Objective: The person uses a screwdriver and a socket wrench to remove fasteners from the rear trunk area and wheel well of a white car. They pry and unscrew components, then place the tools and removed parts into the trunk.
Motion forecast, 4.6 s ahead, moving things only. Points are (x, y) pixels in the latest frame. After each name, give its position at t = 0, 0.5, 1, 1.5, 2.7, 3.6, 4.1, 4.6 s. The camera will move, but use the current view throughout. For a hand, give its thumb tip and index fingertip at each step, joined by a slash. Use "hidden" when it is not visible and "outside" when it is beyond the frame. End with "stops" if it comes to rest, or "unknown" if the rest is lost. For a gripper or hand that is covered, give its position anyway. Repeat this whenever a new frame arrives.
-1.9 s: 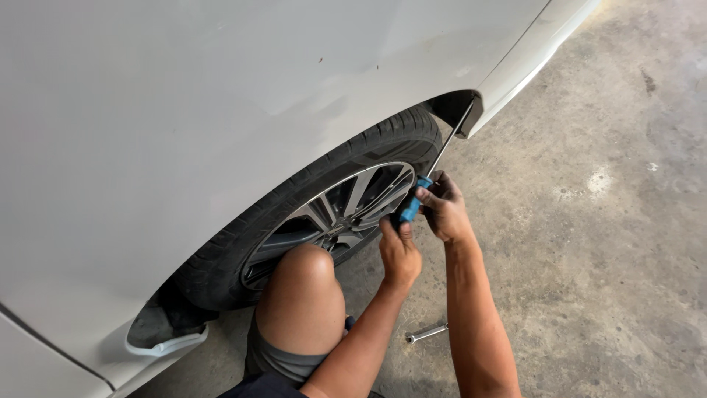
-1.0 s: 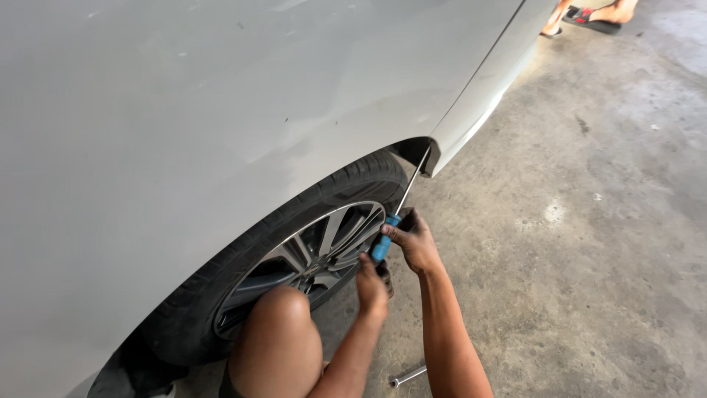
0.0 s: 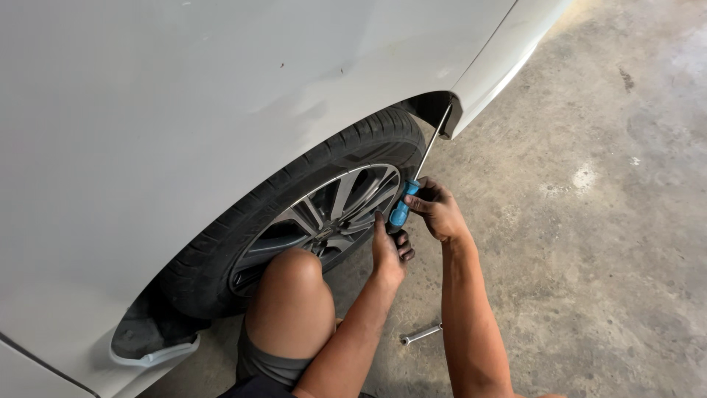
blue-handled screwdriver: (415, 180) (415, 180) (413, 180) (421, 166) (430, 205) (418, 185) stops
left hand: (380, 216)/(398, 224) (373, 214)/(398, 238) (374, 217)/(400, 232) (428, 181)/(415, 178) (384, 209)/(391, 219) (400, 210)/(399, 227) (403, 212)/(379, 210) (393, 206)/(396, 220)
right hand: (407, 196)/(408, 185) (414, 195)/(407, 180) (401, 192)/(398, 180) (412, 183)/(402, 173) (426, 198)/(423, 187) (423, 181)/(430, 165) (426, 179)/(418, 167) (408, 189)/(396, 193)

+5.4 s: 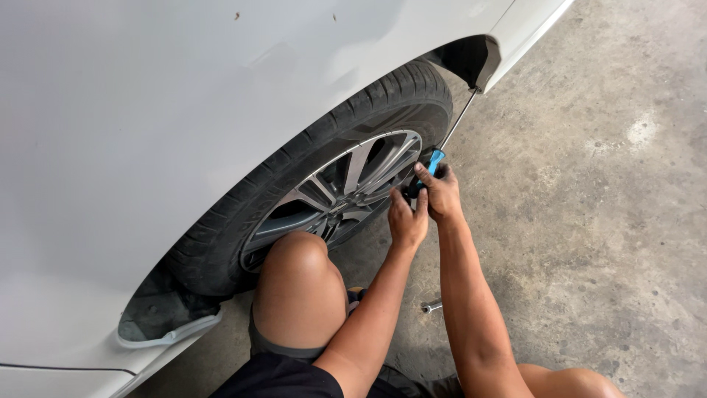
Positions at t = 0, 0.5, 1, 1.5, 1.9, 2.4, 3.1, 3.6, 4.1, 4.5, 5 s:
blue-handled screwdriver: (441, 149) (439, 146) (448, 150) (455, 151) (444, 148) (442, 146) (451, 152) (466, 151) (442, 172) stops
left hand: (422, 185)/(406, 186) (401, 171)/(403, 186) (411, 178)/(432, 200) (437, 189)/(445, 200) (408, 176)/(432, 196) (409, 180)/(422, 200) (439, 189)/(428, 194) (461, 160)/(445, 164) (462, 135)/(457, 132) (465, 116)/(457, 114) (466, 115)/(456, 113)
right hand: (417, 157)/(422, 157) (425, 162)/(420, 153) (440, 161)/(419, 156) (439, 154)/(443, 156) (436, 161)/(426, 153) (431, 151)/(422, 151) (441, 160)/(435, 162) (468, 166)/(451, 160) (451, 182)/(434, 180) (453, 171)/(442, 158) (456, 174)/(437, 170)

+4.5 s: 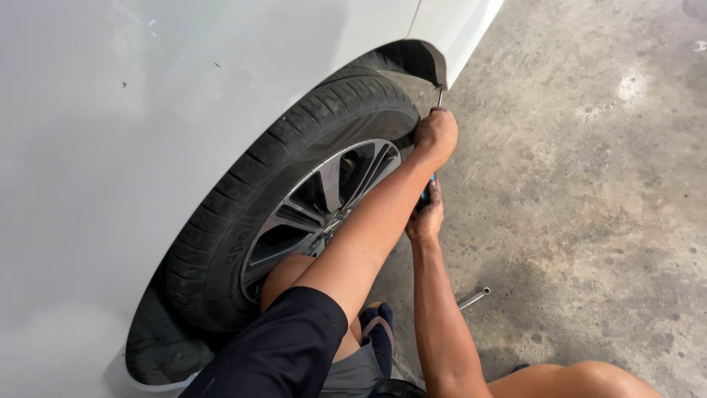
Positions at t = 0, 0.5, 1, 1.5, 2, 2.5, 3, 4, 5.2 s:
blue-handled screwdriver: (430, 179) (432, 180) (435, 103) (420, 178) (421, 179) (417, 182) (414, 192) (417, 188) (414, 199)
right hand: (436, 172)/(424, 162) (442, 174)/(422, 174) (413, 172)/(396, 164) (435, 170)/(411, 168) (419, 175)/(418, 170) (406, 174)/(417, 170) (418, 183)/(409, 177) (424, 183)/(398, 175) (418, 182)/(409, 171)

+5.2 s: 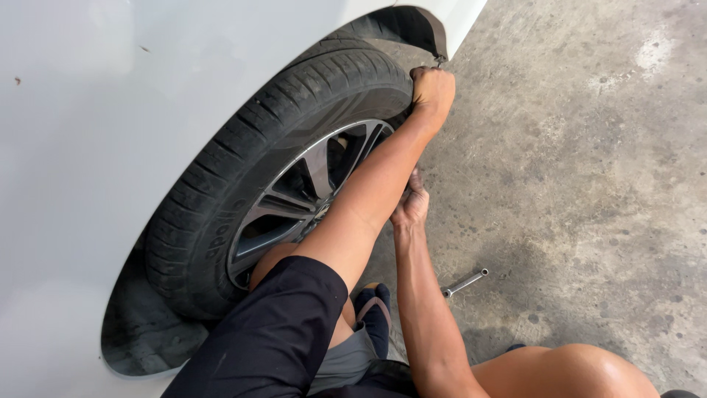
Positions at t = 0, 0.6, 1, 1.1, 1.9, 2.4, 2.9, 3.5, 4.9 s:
blue-handled screwdriver: (412, 179) (420, 174) (443, 202) (469, 228) (471, 259) (577, 258) outside hidden outside
metal socket wrench: (466, 282) (466, 282) (466, 282) (466, 282) (501, 268) hidden hidden hidden hidden
left hand: (440, 75)/(435, 81) (442, 59)/(437, 64) (453, 64)/(446, 73) (453, 59)/(448, 69) (428, 53)/(443, 60) (468, 101)/(470, 114) (648, 250)/(686, 284) unknown
right hand: (416, 161)/(407, 150) (410, 165)/(418, 146) (437, 221)/(439, 209) (449, 240)/(458, 235) (459, 264)/(472, 271) (540, 249)/(534, 264) outside unknown

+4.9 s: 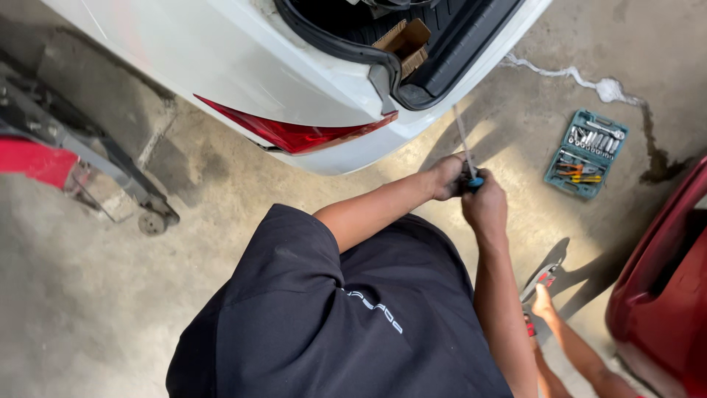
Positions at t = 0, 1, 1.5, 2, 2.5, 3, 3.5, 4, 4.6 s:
blue-handled screwdriver: (471, 166) (625, 15) outside outside outside outside outside outside outside
left hand: (477, 151)/(482, 169) (362, 46)/(382, 44) outside outside outside outside outside outside outside
right hand: (469, 188)/(475, 175) (606, 34)/(603, 33) outside outside outside outside outside outside outside

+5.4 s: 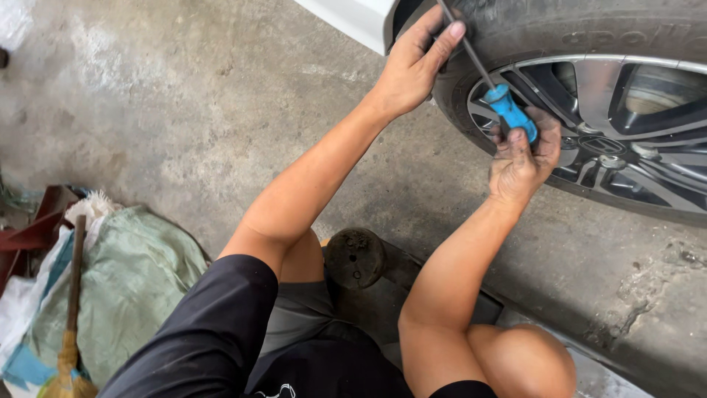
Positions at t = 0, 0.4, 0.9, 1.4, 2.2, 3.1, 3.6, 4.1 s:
blue-handled screwdriver: (492, 86) (497, 74) (502, 72) (511, 74) (509, 70) (515, 75) (526, 78) (510, 82)
metal socket wrench: hidden hidden hidden hidden (437, 153) (441, 143) (443, 138) hidden
left hand: (459, 31)/(466, 27) (458, 10)/(471, 6) (454, 11)/(463, 19) (469, 15)/(478, 17) (534, 90)/(508, 108) (544, 85)/(502, 110) (536, 95)/(519, 88) (530, 95)/(504, 88)
right hand: (514, 130)/(534, 113) (532, 119)/(538, 104) (542, 114)/(549, 97) (566, 101)/(544, 104) (577, 101)/(526, 129) (572, 105)/(521, 125) (529, 131)/(566, 118) (565, 117)/(528, 121)

